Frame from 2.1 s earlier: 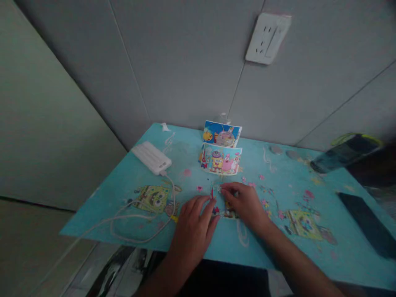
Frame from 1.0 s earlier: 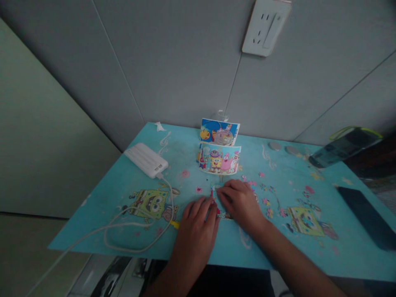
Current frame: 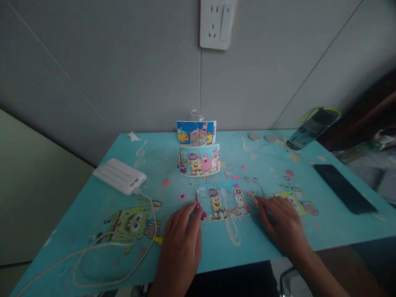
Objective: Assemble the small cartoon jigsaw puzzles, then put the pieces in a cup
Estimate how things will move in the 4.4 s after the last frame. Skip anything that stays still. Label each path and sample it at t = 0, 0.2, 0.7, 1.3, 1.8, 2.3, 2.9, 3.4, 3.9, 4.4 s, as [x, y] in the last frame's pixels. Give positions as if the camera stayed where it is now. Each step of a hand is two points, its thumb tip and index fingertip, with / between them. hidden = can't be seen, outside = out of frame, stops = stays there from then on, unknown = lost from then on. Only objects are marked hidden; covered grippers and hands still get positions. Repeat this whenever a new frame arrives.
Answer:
blue patterned jigsaw piece: hidden hidden hidden hidden [284, 190] [227, 190] [207, 191] [206, 195] [205, 195] [209, 194]
right hand: [261, 209]/[256, 200] [259, 208]/[253, 199] [261, 209]/[253, 201] [281, 196]/[277, 189] [287, 190]/[287, 189] [232, 193]/[224, 187] [210, 193]/[207, 190] [211, 196]/[207, 196] [209, 199]/[204, 198] [214, 193]/[209, 192]

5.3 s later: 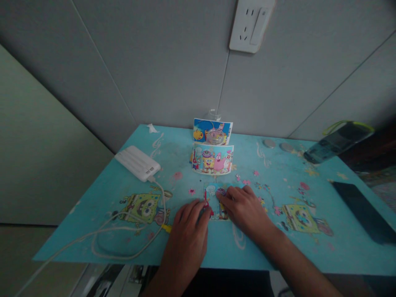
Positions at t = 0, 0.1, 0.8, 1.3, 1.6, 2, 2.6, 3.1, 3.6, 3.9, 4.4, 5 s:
magenta jigsaw piece: [192, 191] [192, 191] [192, 191] [192, 191] [192, 191] [192, 191] [192, 191] [193, 188] hidden hidden hidden [206, 204]
left hand: [203, 221]/[212, 210] [203, 221]/[213, 210] [203, 221]/[213, 210] [204, 221]/[213, 210] [204, 220]/[213, 209] [204, 221]/[213, 210] [202, 221]/[213, 209] [193, 199]/[198, 189] [188, 198]/[195, 193] [190, 197]/[194, 189] [189, 197]/[190, 199] [206, 208]/[207, 209]
right hand: [225, 203]/[221, 199] [225, 203]/[221, 200] [224, 202]/[219, 200] [221, 201]/[217, 194] [222, 200]/[218, 194] [222, 202]/[219, 200] [220, 193]/[218, 195] [221, 190]/[220, 193] [223, 188]/[221, 191] [221, 192]/[219, 194] [227, 192]/[224, 196] [237, 194]/[233, 194]

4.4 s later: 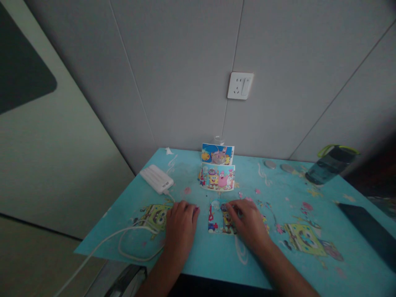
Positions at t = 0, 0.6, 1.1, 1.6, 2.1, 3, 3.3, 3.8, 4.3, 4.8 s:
magenta jigsaw piece: hidden [211, 217] [241, 242] [258, 219] [260, 215] [262, 216] [261, 216] [256, 216] [234, 207] [243, 187]
left hand: [196, 210]/[197, 212] [210, 219]/[212, 220] [229, 243]/[234, 237] [228, 238]/[233, 223] [230, 239]/[235, 230] [229, 240]/[235, 231] [226, 241]/[233, 231] [226, 240]/[232, 232] [228, 238]/[233, 230] [229, 237]/[234, 230]
right hand: [229, 205]/[227, 210] [238, 207]/[234, 208] [247, 248]/[237, 241] [261, 222]/[258, 217] [262, 220]/[259, 214] [268, 221]/[261, 213] [266, 221]/[260, 214] [262, 221]/[256, 218] [239, 206]/[236, 209] [245, 188]/[244, 187]

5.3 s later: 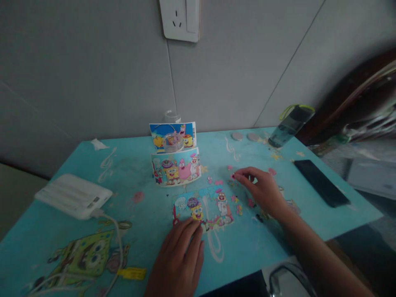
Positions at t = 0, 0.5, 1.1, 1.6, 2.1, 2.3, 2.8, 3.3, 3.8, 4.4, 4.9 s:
magenta jigsaw piece: [233, 177] [267, 197] hidden hidden hidden hidden hidden hidden hidden hidden hidden
pink and yellow jigsaw piece: [239, 210] [239, 210] [238, 209] [238, 210] [196, 212] [185, 211] [231, 221] [241, 215] stops
left hand: [199, 244]/[206, 230] [199, 248]/[206, 230] [200, 246]/[207, 231] [198, 245]/[207, 230] [169, 244]/[178, 226] [168, 242]/[175, 224] [175, 243]/[174, 222] [178, 246]/[178, 223] [180, 249]/[182, 226] [181, 250]/[181, 227] [180, 246]/[183, 227]
right hand: [237, 177]/[234, 178] [271, 197]/[268, 196] [242, 212]/[239, 206] [243, 213]/[242, 210] [200, 213]/[198, 212] [187, 212]/[183, 211] [242, 224]/[237, 219] [246, 220]/[241, 215] [250, 214]/[245, 208] [274, 181]/[271, 176] [272, 178]/[274, 180]

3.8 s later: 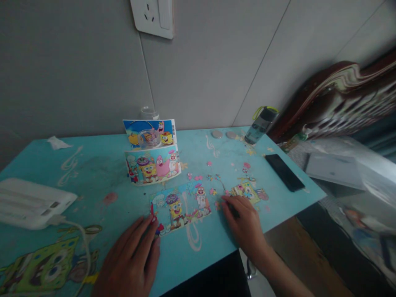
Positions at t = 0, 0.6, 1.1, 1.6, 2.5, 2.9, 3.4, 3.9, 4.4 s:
red jigsaw piece: [245, 171] [246, 170] [245, 169] [161, 217] [154, 219] [160, 221] [152, 222] [155, 221] [155, 220]
right hand: [226, 204]/[221, 199] [247, 174]/[245, 170] [246, 171]/[248, 173] [170, 226]/[158, 221] [161, 217]/[155, 219] [163, 218]/[160, 221] [169, 215]/[161, 215] [172, 231]/[161, 226] [192, 247]/[180, 244]

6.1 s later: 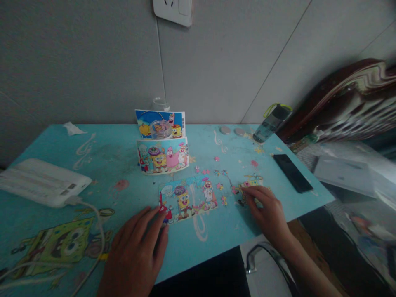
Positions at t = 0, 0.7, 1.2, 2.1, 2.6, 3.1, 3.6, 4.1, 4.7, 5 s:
teal jigsaw piece: [243, 186] [254, 177] [165, 199] stops
right hand: [249, 196]/[242, 190] [254, 179]/[255, 176] [168, 200]/[164, 199] [170, 201]/[162, 199] [176, 194]/[171, 195] [170, 203]/[169, 198] [171, 203]/[174, 200] [179, 195]/[173, 195] [172, 205]/[166, 196] [171, 204]/[168, 198]

